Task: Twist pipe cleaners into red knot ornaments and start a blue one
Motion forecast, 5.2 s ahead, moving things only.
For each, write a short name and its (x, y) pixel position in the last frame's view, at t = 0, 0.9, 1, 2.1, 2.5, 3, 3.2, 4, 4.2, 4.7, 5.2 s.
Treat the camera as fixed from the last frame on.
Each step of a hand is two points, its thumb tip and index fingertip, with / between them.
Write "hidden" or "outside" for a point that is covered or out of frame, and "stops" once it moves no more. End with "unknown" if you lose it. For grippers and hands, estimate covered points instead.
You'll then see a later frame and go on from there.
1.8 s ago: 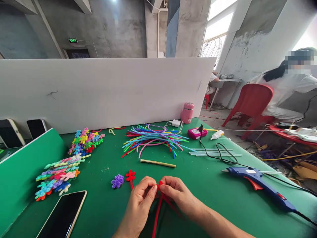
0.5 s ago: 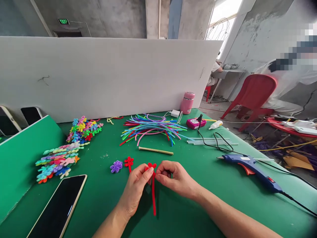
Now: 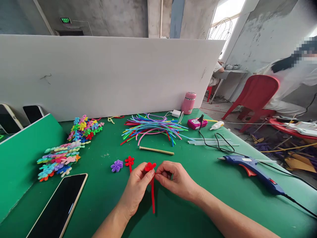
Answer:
right hand: (157, 176)/(159, 182) (156, 170)/(161, 178) (157, 168)/(161, 177) (157, 175)/(157, 178) (159, 171)/(160, 174) (158, 171)/(162, 177) (158, 171)/(163, 177) (158, 176)/(158, 180) (157, 175)/(158, 180) (158, 174)/(157, 177) (157, 173)/(154, 172)

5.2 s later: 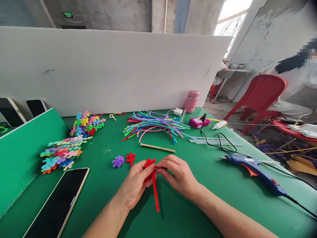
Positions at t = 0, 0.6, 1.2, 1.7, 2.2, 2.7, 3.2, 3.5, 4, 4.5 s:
red pipe cleaner knot ornament: (153, 170) (153, 170) (154, 166) (158, 170) (155, 174) (154, 173) (156, 174) (154, 171) (156, 168) (160, 169)
left hand: (157, 164)/(156, 168) (157, 165)/(158, 166) (158, 164)/(156, 171) (162, 170)/(163, 179) (159, 178)/(162, 181) (157, 174)/(158, 174) (159, 175)/(161, 184) (155, 170)/(158, 174) (155, 170)/(155, 178) (153, 177)/(156, 179)
right hand: (159, 170)/(155, 168) (159, 170)/(156, 170) (162, 165)/(160, 169) (164, 171)/(167, 177) (162, 176)/(163, 183) (160, 176)/(160, 184) (158, 173)/(163, 180) (158, 164)/(161, 175) (159, 162)/(161, 170) (156, 171)/(158, 175)

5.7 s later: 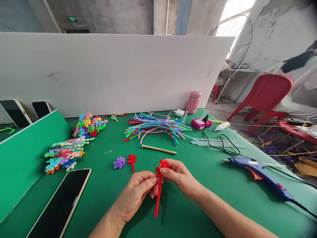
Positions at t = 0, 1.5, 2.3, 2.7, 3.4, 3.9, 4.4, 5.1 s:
red pipe cleaner knot ornament: (160, 173) (152, 167) (157, 169) (161, 164) (157, 171) stops
left hand: (158, 179)/(159, 189) (154, 171)/(156, 182) (161, 175)/(161, 182) (162, 175)/(160, 184) (157, 172)/(156, 181) (159, 175)/(159, 176) (159, 176)/(159, 180) (159, 176)/(158, 181)
right hand: (160, 169)/(163, 176) (155, 171)/(160, 177) (159, 168)/(162, 176) (161, 162)/(164, 171) (158, 169)/(162, 178) (159, 170)/(160, 179) (161, 171)/(159, 179) (161, 171)/(159, 180)

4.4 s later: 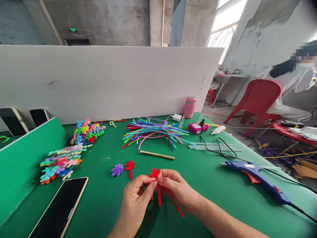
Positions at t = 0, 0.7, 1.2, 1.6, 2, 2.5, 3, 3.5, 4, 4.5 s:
red pipe cleaner knot ornament: (157, 178) (156, 178) (154, 175) (150, 179) (149, 178) (150, 179) (149, 179) (148, 180) (148, 181) (148, 177)
left hand: (157, 183)/(157, 187) (157, 183)/(157, 188) (151, 176)/(152, 181) (153, 179)/(155, 180) (153, 177)/(154, 182) (154, 177)/(156, 183) (153, 178)/(154, 186) (152, 177)/(152, 180) (151, 177)/(150, 182) (152, 176)/(151, 185)
right hand: (159, 178)/(157, 186) (159, 177)/(157, 186) (156, 178)/(159, 187) (151, 186)/(157, 192) (152, 183)/(157, 190) (154, 177)/(158, 186) (153, 177)/(156, 184) (155, 184)/(150, 179) (154, 183)/(150, 184) (153, 181)/(155, 184)

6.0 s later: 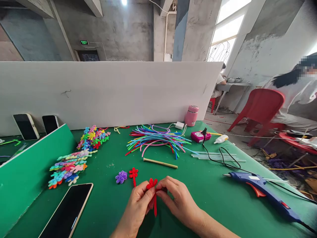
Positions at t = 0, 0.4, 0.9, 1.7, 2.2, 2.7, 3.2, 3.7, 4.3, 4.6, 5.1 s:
left hand: (158, 187)/(157, 194) (155, 184)/(156, 190) (158, 186)/(157, 195) (159, 192)/(156, 206) (156, 186)/(157, 191) (159, 188)/(159, 198) (158, 187)/(160, 195) (157, 187)/(160, 194) (157, 187)/(159, 187) (154, 184)/(155, 194) (156, 185)/(153, 199)
right hand: (158, 191)/(156, 193) (160, 190)/(154, 185) (159, 194)/(155, 195) (158, 192)/(164, 198) (160, 193)/(155, 191) (160, 191)/(163, 200) (158, 186)/(164, 195) (160, 180)/(164, 191) (158, 186)/(159, 191) (158, 190)/(157, 194) (158, 192)/(158, 201)

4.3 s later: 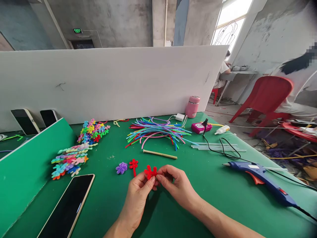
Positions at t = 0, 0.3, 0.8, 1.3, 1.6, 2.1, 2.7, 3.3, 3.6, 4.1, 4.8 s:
red pipe cleaner knot ornament: (151, 174) (148, 176) (147, 177) (150, 181) (149, 181) (154, 181) (155, 182) (154, 183) (151, 182) (149, 180) (151, 178)
left hand: (156, 177)/(158, 177) (153, 174)/(153, 183) (154, 175)/(152, 188) (157, 181)/(148, 191) (155, 180)/(150, 191) (154, 177)/(152, 186) (155, 178)/(156, 190) (155, 178)/(154, 188) (155, 178)/(152, 188) (153, 175)/(150, 183) (154, 176)/(152, 187)
right hand: (157, 176)/(157, 181) (157, 180)/(156, 183) (156, 181)/(157, 190) (156, 186)/(164, 199) (156, 185)/(163, 198) (157, 181)/(162, 194) (157, 180)/(161, 189) (157, 179)/(161, 190) (157, 180)/(159, 190) (156, 184)/(154, 180) (158, 174)/(158, 186)

